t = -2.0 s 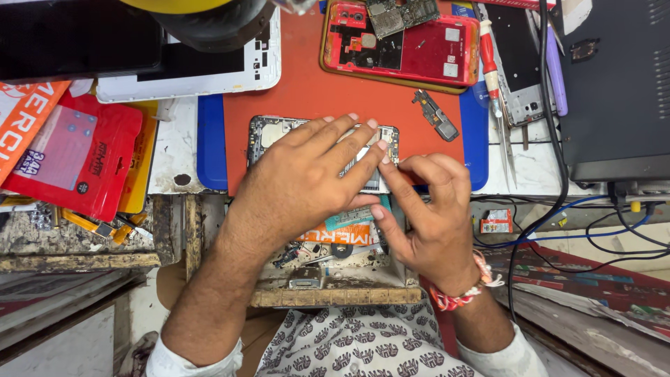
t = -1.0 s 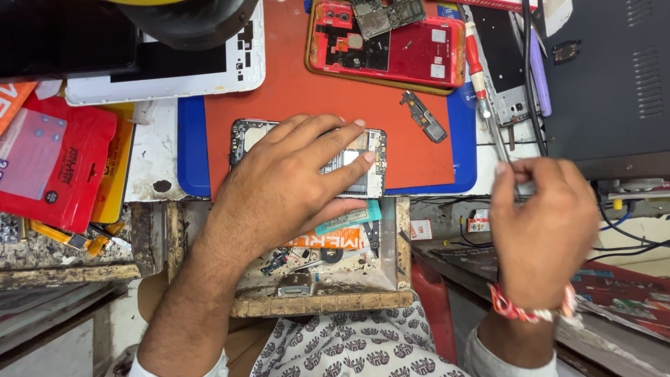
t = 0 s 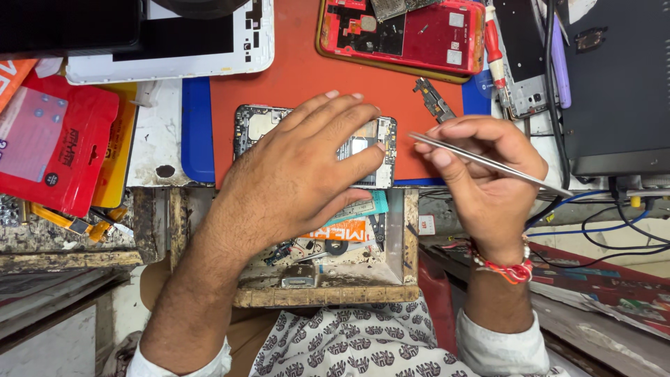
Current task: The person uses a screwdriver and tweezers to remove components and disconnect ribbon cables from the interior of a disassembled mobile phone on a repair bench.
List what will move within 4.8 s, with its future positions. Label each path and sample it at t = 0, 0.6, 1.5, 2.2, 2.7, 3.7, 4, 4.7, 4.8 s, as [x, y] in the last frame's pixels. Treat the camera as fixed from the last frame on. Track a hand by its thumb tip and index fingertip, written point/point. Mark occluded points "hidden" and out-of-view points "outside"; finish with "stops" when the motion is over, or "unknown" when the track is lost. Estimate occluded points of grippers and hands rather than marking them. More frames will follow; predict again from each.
left hand: [368, 202]/[377, 151] [367, 179]/[374, 163] [371, 178]/[374, 163] [369, 178]/[372, 165] [369, 178]/[372, 166] [367, 178]/[373, 163] [367, 180]/[372, 165] [366, 190]/[372, 164] [366, 189]/[372, 165]
right hand: [440, 146]/[451, 133] [443, 147]/[456, 146] [445, 150]/[462, 152] [436, 161]/[451, 164] [435, 161]/[451, 164] [445, 148]/[462, 153] [445, 148]/[463, 150] [434, 153]/[449, 156] [433, 154]/[448, 159]

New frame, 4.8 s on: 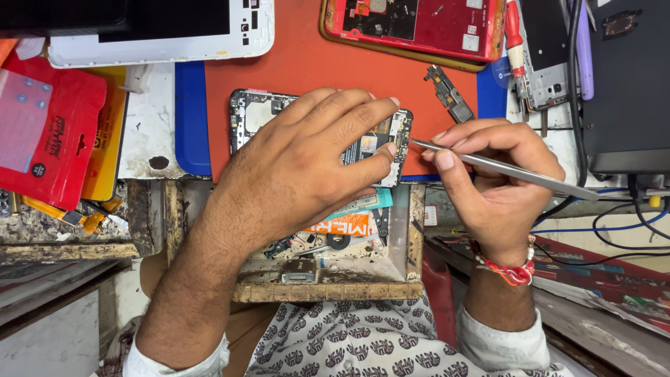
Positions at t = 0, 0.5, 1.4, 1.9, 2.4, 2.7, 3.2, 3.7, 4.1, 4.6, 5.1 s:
long steel tweezers: [505, 169] [501, 177] [498, 181] [503, 171] [496, 166] [493, 168] [496, 170] [493, 171] [490, 176] [490, 178] [534, 170]
left hand: [372, 182]/[379, 157] [373, 180]/[379, 161] [374, 181]/[377, 161] [367, 199]/[380, 155] [365, 194]/[380, 156] [365, 194]/[379, 156] [367, 195]/[379, 155] [365, 195]/[379, 155] [366, 194]/[379, 156] [366, 196]/[378, 157] [378, 200]/[380, 156]
right hand: [445, 146]/[461, 151] [441, 151]/[460, 149] [437, 154]/[457, 152] [444, 145]/[458, 150] [432, 145]/[447, 146] [430, 146]/[446, 149] [435, 147]/[449, 151] [429, 148]/[445, 151] [426, 151]/[444, 152] [430, 150]/[448, 151] [491, 147]/[513, 149]

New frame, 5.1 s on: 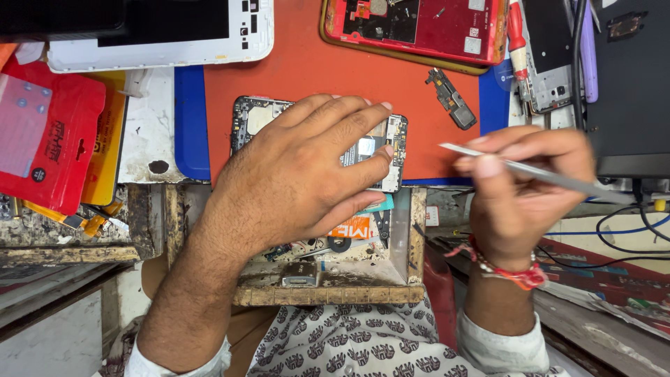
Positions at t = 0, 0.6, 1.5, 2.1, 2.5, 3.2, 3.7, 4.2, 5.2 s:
long steel tweezers: [537, 173] [571, 137] [495, 125] [502, 142] [506, 142] [504, 142] [504, 145] [506, 152] [509, 162]
small black phone speaker module: [451, 98] [451, 98] [448, 95] [440, 104] [441, 105] [452, 110] [454, 105] [448, 104] [448, 116]
left hand: [378, 202]/[381, 157] [380, 195]/[386, 152] [381, 197]/[381, 147] [380, 196]/[380, 148] [381, 197]/[382, 146] [381, 197]/[381, 145] [381, 196]/[382, 146] [385, 190]/[381, 137] [384, 191]/[378, 138]
right hand: [494, 149]/[516, 151] [530, 127]/[551, 122] [462, 115]/[482, 107] [451, 120]/[466, 113] [460, 117]/[471, 117] [471, 118]/[480, 119] [470, 121]/[479, 121] [469, 122]/[477, 120] [468, 132]/[471, 121]

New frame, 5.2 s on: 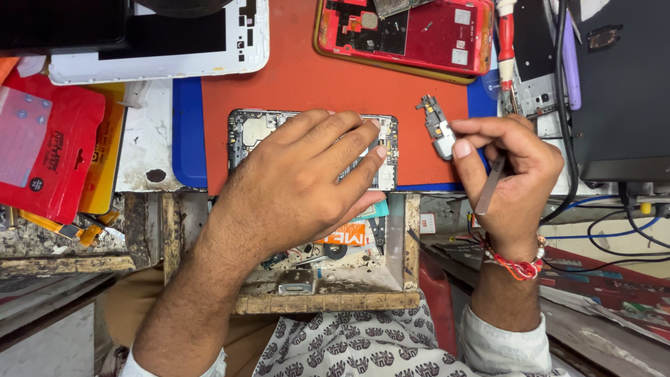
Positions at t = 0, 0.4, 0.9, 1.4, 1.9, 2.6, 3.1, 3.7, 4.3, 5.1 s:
long steel tweezers: [496, 171] [498, 182] [563, 203] [495, 179] [486, 177] [485, 184] [475, 185] [473, 189] [485, 174] [482, 177]
left hand: [379, 200]/[372, 150] [378, 202]/[374, 156] [369, 209]/[373, 170] [369, 216]/[374, 170] stops
right hand: [457, 143]/[460, 132] [462, 150]/[462, 138] [616, 200]/[519, 169] [441, 169]/[447, 162] [433, 167]/[438, 154] [432, 171]/[443, 169] [422, 173]/[432, 161] [422, 178]/[432, 169] [430, 167]/[439, 155] [430, 170]/[435, 157]

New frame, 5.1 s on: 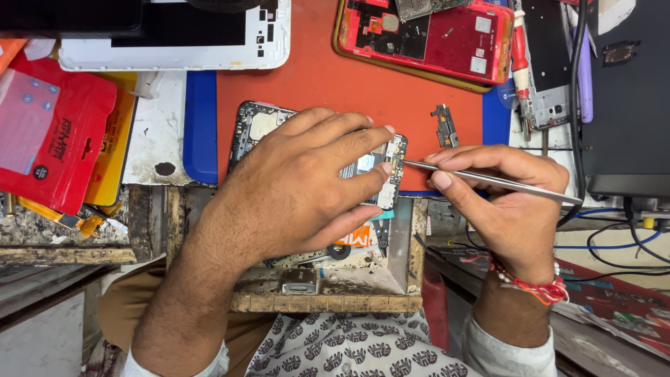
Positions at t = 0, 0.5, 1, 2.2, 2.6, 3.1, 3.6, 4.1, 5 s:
long steel tweezers: [493, 181] [493, 182] [496, 183] [509, 189] [491, 194] [488, 194] [490, 200] [500, 208] [482, 201]
right hand: [440, 172]/[446, 159] [440, 176]/[447, 163] [441, 173]/[448, 162] [457, 172]/[475, 169] [439, 179]/[456, 181] [435, 177]/[452, 174] [438, 181]/[456, 179] [449, 184]/[472, 186] [434, 180]/[452, 180]

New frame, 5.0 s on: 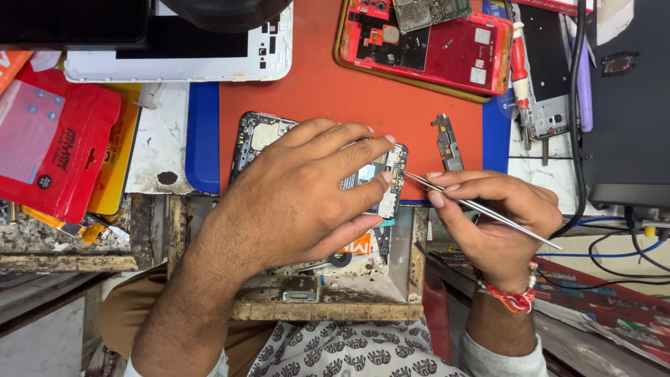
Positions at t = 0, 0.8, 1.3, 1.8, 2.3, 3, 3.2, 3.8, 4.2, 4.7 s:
long steel tweezers: [483, 210] [489, 208] [518, 181] [493, 178] [494, 180] [492, 184] [495, 186] [502, 175] stops
right hand: [435, 188]/[453, 189] [437, 182]/[456, 186] [461, 171]/[474, 166] [446, 174]/[453, 169] [448, 176]/[453, 173] [445, 181]/[451, 174] [442, 182]/[450, 173] [440, 169]/[450, 161] stops

